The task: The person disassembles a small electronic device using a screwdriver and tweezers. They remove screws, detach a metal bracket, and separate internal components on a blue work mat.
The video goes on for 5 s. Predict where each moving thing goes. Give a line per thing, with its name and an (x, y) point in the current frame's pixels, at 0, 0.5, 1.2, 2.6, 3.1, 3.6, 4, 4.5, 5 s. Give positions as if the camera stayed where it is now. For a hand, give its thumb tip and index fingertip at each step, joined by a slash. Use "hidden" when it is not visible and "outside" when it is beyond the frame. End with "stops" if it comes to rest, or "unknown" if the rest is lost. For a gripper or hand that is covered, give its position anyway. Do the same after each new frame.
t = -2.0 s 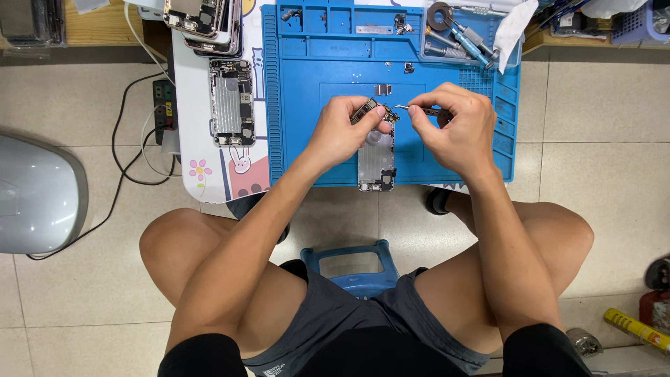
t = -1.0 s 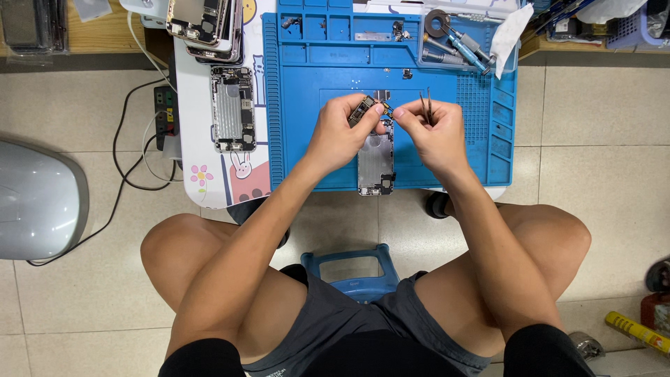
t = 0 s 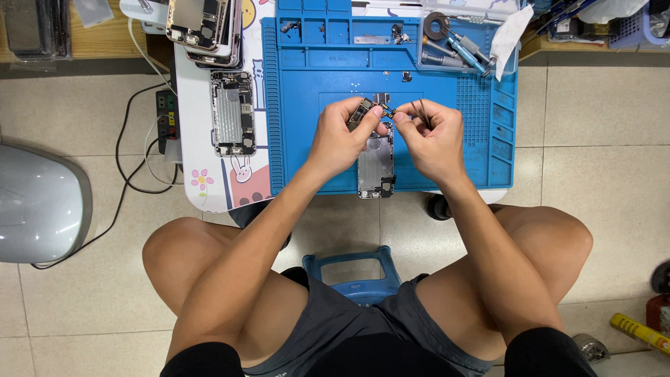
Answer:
phone logic board: (364, 109) (367, 113) (370, 119) (368, 123) (368, 122) (362, 108) stops
curved metal tweezers: (427, 119) (423, 117) (420, 115) (411, 120) (411, 118) (430, 111) (423, 118) stops
left hand: (380, 111)/(385, 121) (381, 113)/(386, 132) (382, 124)/(389, 139) (381, 128)/(383, 145) (382, 126)/(384, 144) (378, 109)/(378, 129) (380, 117)/(380, 136) (380, 114)/(382, 130) (383, 114)/(387, 120)

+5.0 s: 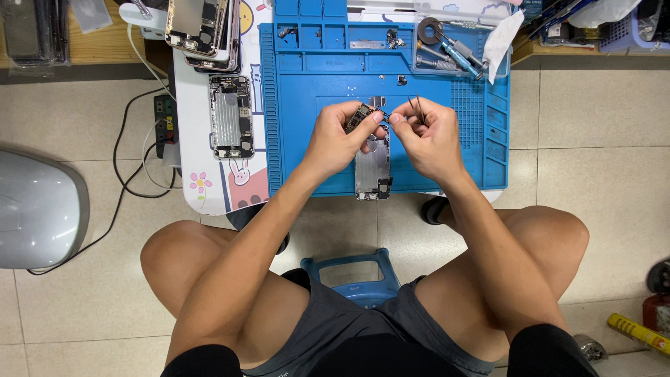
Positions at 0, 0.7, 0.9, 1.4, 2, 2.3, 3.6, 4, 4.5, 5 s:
phone logic board: (361, 114) (355, 115) (353, 110) (356, 116) (314, 87) (315, 89) (328, 65) (354, 86) (354, 89) (352, 93)
curved metal tweezers: (422, 118) (414, 112) (412, 109) (414, 110) (395, 104) (385, 106) (402, 90) (407, 102) (397, 99) (397, 101)
left hand: (380, 116)/(383, 122) (373, 112)/(379, 110) (372, 107)/(377, 106) (377, 115)/(381, 114) (323, 65)/(331, 62) (308, 72)/(320, 54) (319, 58)/(318, 40) (351, 81)/(349, 60) (356, 87)/(346, 64) (374, 101)/(353, 65)
right hand: (396, 116)/(391, 122) (387, 114)/(383, 120) (387, 110)/(385, 117) (390, 117)/(387, 118) (396, 107)/(382, 95) (384, 107)/(376, 95) (389, 98)/(392, 94) (383, 102)/(388, 92) (372, 102)/(377, 86) (371, 102)/(375, 87)

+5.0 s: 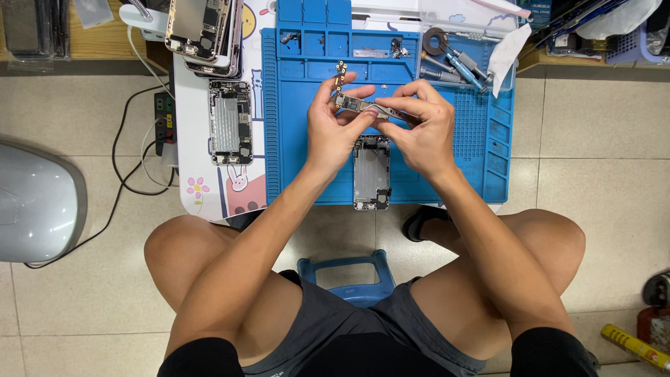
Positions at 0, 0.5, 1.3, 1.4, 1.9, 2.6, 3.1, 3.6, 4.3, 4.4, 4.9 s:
phone logic board: (354, 104) (355, 100) (362, 103) (362, 103) (361, 102) (384, 91) (377, 91) (374, 108) (393, 164) (389, 164) (388, 167)
curved metal tweezers: (399, 114) (411, 113) (418, 116) (417, 117) (418, 117) (400, 144) (464, 124) (476, 151) (472, 172) stops
small metal shield plate: (378, 111) (380, 107) (387, 110) (386, 110) (389, 110) (394, 111) (388, 115) (380, 131) hidden hidden hidden
left hand: (376, 113)/(355, 76) (378, 111)/(364, 82) (388, 114)/(370, 83) (387, 115)/(368, 83) (390, 110)/(368, 75) (396, 118)/(396, 110) (382, 113)/(386, 110) (374, 132)/(377, 128) (381, 181)/(389, 171) (377, 181)/(385, 171) (376, 183)/(385, 177)
right hand: (372, 113)/(377, 99) (385, 112)/(385, 99) (390, 116)/(393, 105) (390, 117)/(394, 107) (391, 117)/(393, 111) (398, 121)/(395, 129) (452, 109)/(439, 104) (479, 155)/(478, 138) (397, 179)/(402, 153) (395, 176)/(395, 157) (393, 183)/(397, 154)

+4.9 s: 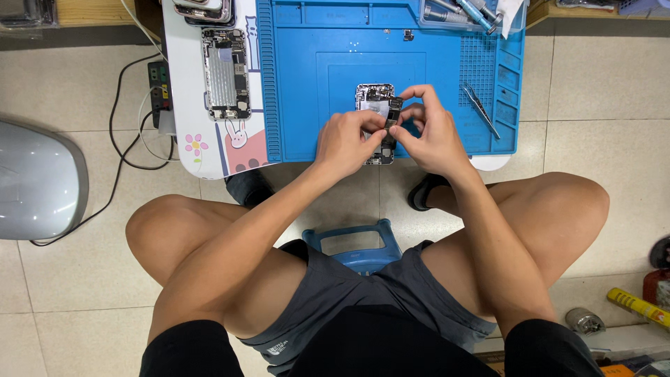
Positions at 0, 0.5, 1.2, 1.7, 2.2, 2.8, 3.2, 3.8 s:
phone logic board: (393, 115) (392, 109) (390, 110) (390, 109) (393, 108) (399, 96) (418, 102) (422, 125)
left hand: (380, 134)/(389, 126) (382, 131)/(385, 124) (382, 126)/(384, 129) (382, 125)/(383, 125) (384, 124)/(379, 141) (385, 120)/(375, 134) (398, 106)/(399, 109) (389, 102)/(387, 113)
right hand: (398, 132)/(402, 100) (396, 126)/(402, 93) (392, 125)/(405, 97) (392, 125)/(405, 101) (393, 122)/(408, 102) (396, 113)/(406, 99) (405, 107)/(411, 104) (395, 115)/(403, 120)

